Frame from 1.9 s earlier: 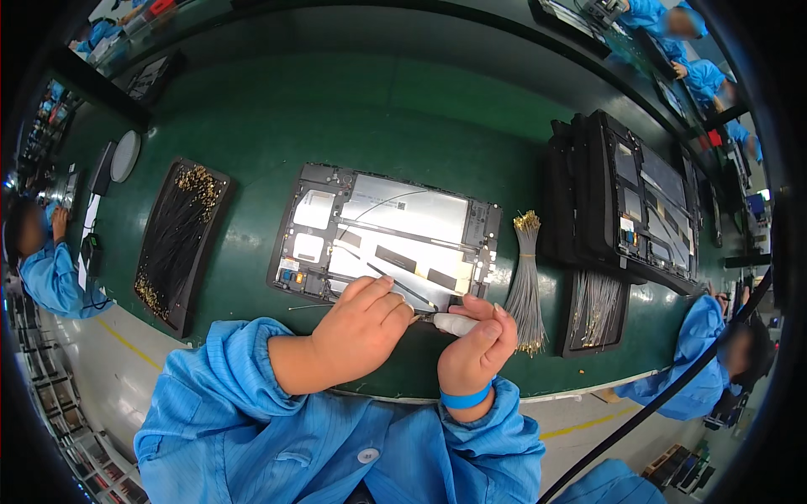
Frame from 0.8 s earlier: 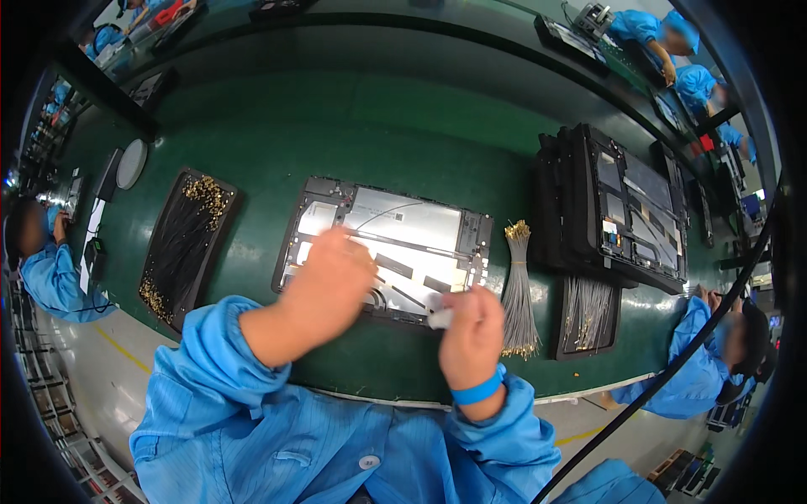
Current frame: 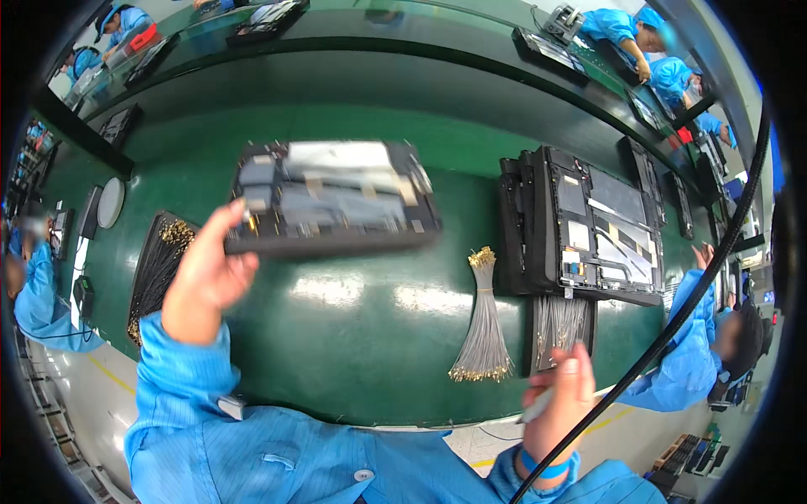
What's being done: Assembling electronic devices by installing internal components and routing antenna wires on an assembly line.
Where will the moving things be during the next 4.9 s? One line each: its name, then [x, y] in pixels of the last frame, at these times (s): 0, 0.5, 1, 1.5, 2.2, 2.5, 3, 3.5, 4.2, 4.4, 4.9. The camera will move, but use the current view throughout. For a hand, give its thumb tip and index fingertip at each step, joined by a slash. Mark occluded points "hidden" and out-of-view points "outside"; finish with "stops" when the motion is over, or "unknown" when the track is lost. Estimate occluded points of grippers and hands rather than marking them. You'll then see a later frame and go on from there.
black and silver tablet chassis: [334, 199] [167, 132] stops
black and silver tablet chassis: [605, 227] [605, 227] [517, 231] [377, 284] [364, 281] stops
small white pen-shaped tool: [537, 406] [636, 331] [558, 366] [450, 395] [397, 405] [370, 409] [371, 405] [363, 341] [328, 340] [342, 336] [372, 326]
thin black antenna wire: hidden hidden hidden hidden hidden [243, 353] [246, 340] [245, 326] [246, 324] [240, 325] hidden
left hand: [241, 202]/[251, 209] [552, 238]/[512, 203] [382, 234]/[371, 185] [220, 275]/[207, 251] [286, 345]/[287, 326] [314, 379]/[329, 363] [318, 367]/[324, 354] [313, 350]/[318, 333] [313, 350]/[317, 333] [302, 355]/[301, 351] [289, 355]/[298, 346]
right hand: [567, 360]/[567, 344] [671, 283]/[660, 284] [631, 346]/[638, 322] [460, 350]/[472, 337] [335, 349]/[332, 339] [354, 371]/[347, 373] [348, 362]/[340, 361] [394, 326]/[405, 293] [337, 336]/[328, 310] [328, 333]/[318, 308] [388, 284]/[400, 257]

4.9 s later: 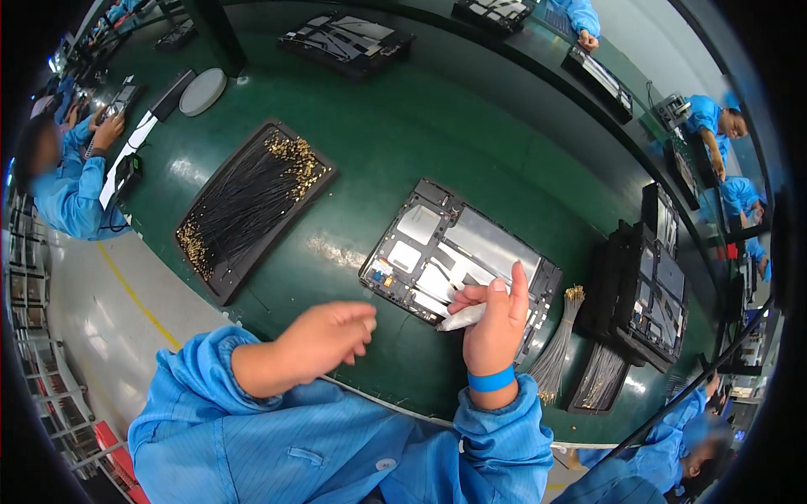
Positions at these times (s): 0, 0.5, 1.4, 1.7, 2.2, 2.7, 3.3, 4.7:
small white pen-shaped tool: [464, 318] hidden hidden hidden [505, 377] [505, 357] [499, 345] [539, 241]
thin gray antenna wire: hidden hidden [543, 383] [519, 375] [464, 355] [388, 321] hidden hidden
left hand: [371, 319]/[376, 313] [383, 310]/[387, 317] [373, 299]/[376, 307] [416, 410]/[435, 394] [451, 351]/[466, 339] [449, 351]/[463, 334] [446, 337]/[458, 322] [446, 198]/[437, 198]
right hand: [502, 284]/[509, 264] [402, 278]/[408, 267] [533, 410]/[534, 412] [491, 458]/[490, 452] [540, 359]/[533, 343] [527, 366]/[537, 348] [521, 336]/[515, 331] [581, 216]/[567, 221]

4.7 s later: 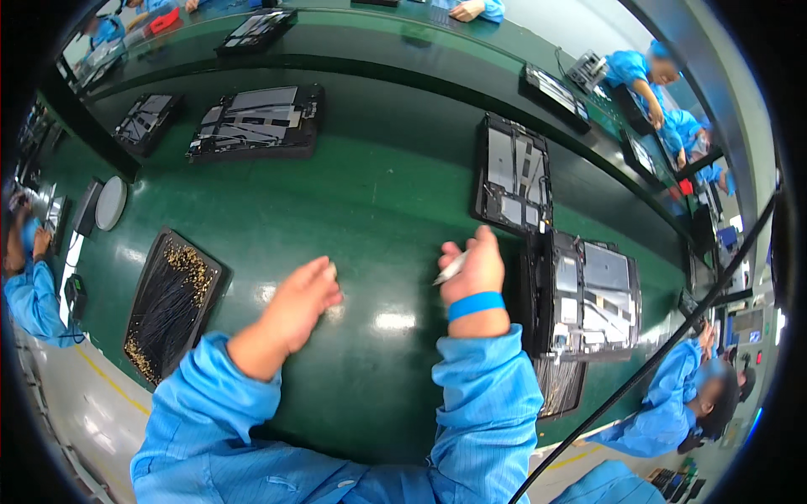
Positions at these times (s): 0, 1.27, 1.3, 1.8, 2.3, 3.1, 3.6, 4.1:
black and silver tablet chassis: [590, 296] [389, 361] [389, 345] stops
small white pen-shaped tool: [451, 267] hidden hidden hidden [356, 447] [393, 409] [379, 401] [352, 388]
left hand: [329, 262]/[330, 257] [299, 330]/[307, 312] [285, 332]/[285, 312] [192, 401]/[199, 381] [282, 399]/[290, 373] [341, 405]/[347, 393] unknown
right hand: [490, 230]/[480, 235] [313, 435]/[314, 427] [314, 430]/[316, 425] [321, 418]/[324, 415] [323, 410]/[326, 395] [421, 385]/[419, 362] [406, 404]/[409, 379] [349, 396]/[356, 385]

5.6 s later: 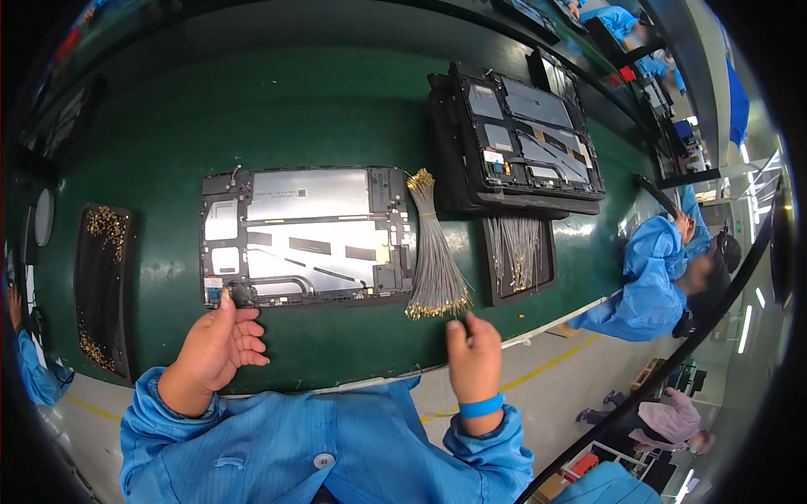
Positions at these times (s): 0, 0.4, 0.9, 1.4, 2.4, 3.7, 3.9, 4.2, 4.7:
black and silver tablet chassis: [530, 132] [530, 132] [530, 132] [530, 132] [530, 132] [530, 132] [530, 132] [530, 135] [313, 251]
small white pen-shaped tool: hidden hidden hidden [400, 298] hidden hidden hidden [598, 246] [448, 367]
thin gray antenna wire: hidden [449, 292] [348, 400] [254, 310] [250, 308] hidden hidden hidden hidden
left hand: [222, 295]/[253, 316] [242, 309]/[261, 320] [331, 416]/[347, 402] [334, 313]/[340, 294] [327, 311]/[331, 293] [271, 96]/[283, 116] [494, 157]/[450, 142] [492, 153]/[463, 120] [171, 287]/[169, 264]
right hand: [457, 321]/[466, 312] [455, 326]/[458, 323] [368, 416]/[362, 415] [436, 283]/[438, 259] [356, 277]/[361, 257] [603, 214]/[606, 211] [610, 185]/[599, 192] [607, 189]/[595, 200] [426, 291]/[414, 290]

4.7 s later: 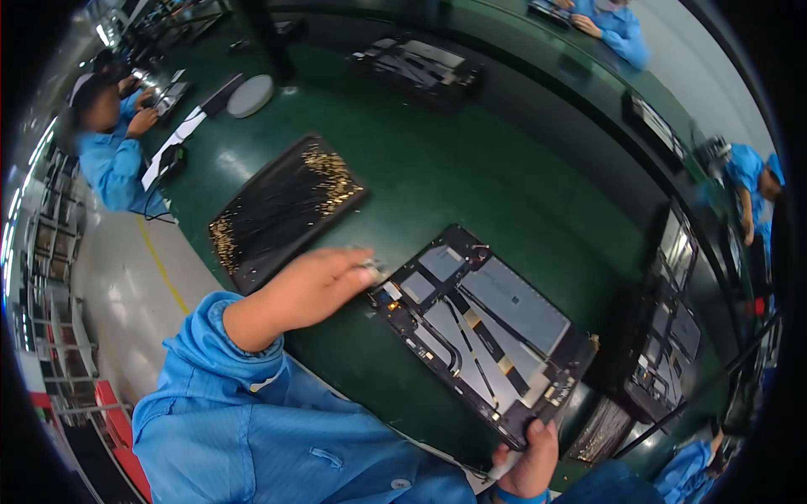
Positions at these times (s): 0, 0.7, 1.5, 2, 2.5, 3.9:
black and silver tablet chassis: [482, 330] [470, 301] stops
small white pen-shaped tool: [502, 467] [479, 425] [448, 368] [445, 348] [445, 347] [440, 341]
thin black antenna wire: hidden hidden [335, 286] [340, 285] [339, 285] [388, 327]
left hand: [359, 274]/[361, 251] [363, 309]/[382, 292] [396, 335]/[409, 325] [395, 340]/[409, 328] [396, 340]/[409, 329] [386, 353]/[387, 351]
right hand: [532, 408]/[520, 401] [434, 383]/[451, 364] [481, 341]/[485, 325] [468, 349]/[483, 333] [471, 346]/[485, 331] [459, 312]/[466, 288]

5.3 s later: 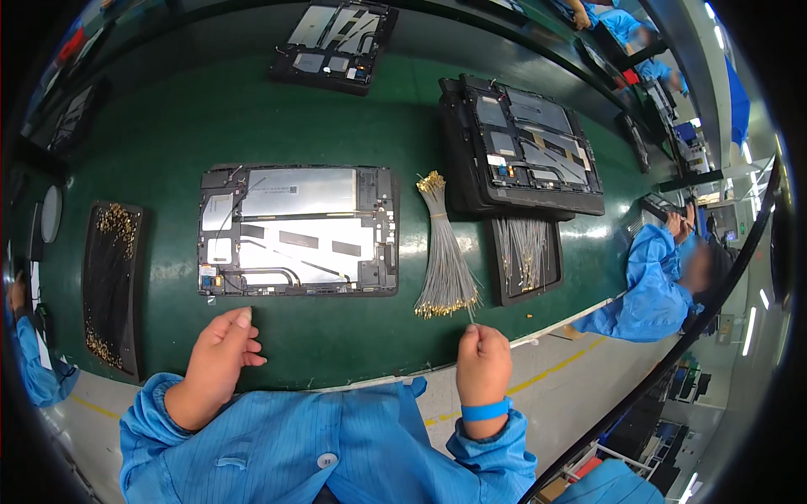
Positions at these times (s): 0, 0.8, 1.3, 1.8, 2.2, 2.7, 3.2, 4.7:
black and silver tablet chassis: [299, 231] [299, 231] [299, 231] [299, 231] [299, 231] [302, 227] [199, 162] [80, 100]
black and silver tablet chassis: [532, 145] [532, 145] [532, 145] [532, 145] [532, 145] [532, 145] [532, 145] [334, 274]
small white pen-shaped tool: hidden hidden [395, 346] [373, 287] [360, 287] [420, 317] [271, 292] hidden
thin gray antenna wire: [464, 292] [446, 314] [352, 312] [246, 302] [247, 305] hidden hidden hidden
left hand: [245, 316]/[255, 316] [278, 346]/[275, 325] [323, 328]/[327, 311] [320, 304]/[327, 286] [322, 305]/[327, 287] [231, 270]/[222, 250] [127, 237]/[159, 228] [207, 246]/[208, 244]
right hand: [473, 328]/[474, 328] [439, 347]/[441, 347] [389, 304]/[392, 287] [402, 279]/[411, 255] [378, 279]/[391, 258] [417, 261]/[418, 254] [252, 210]/[250, 247] [256, 381]/[248, 359]

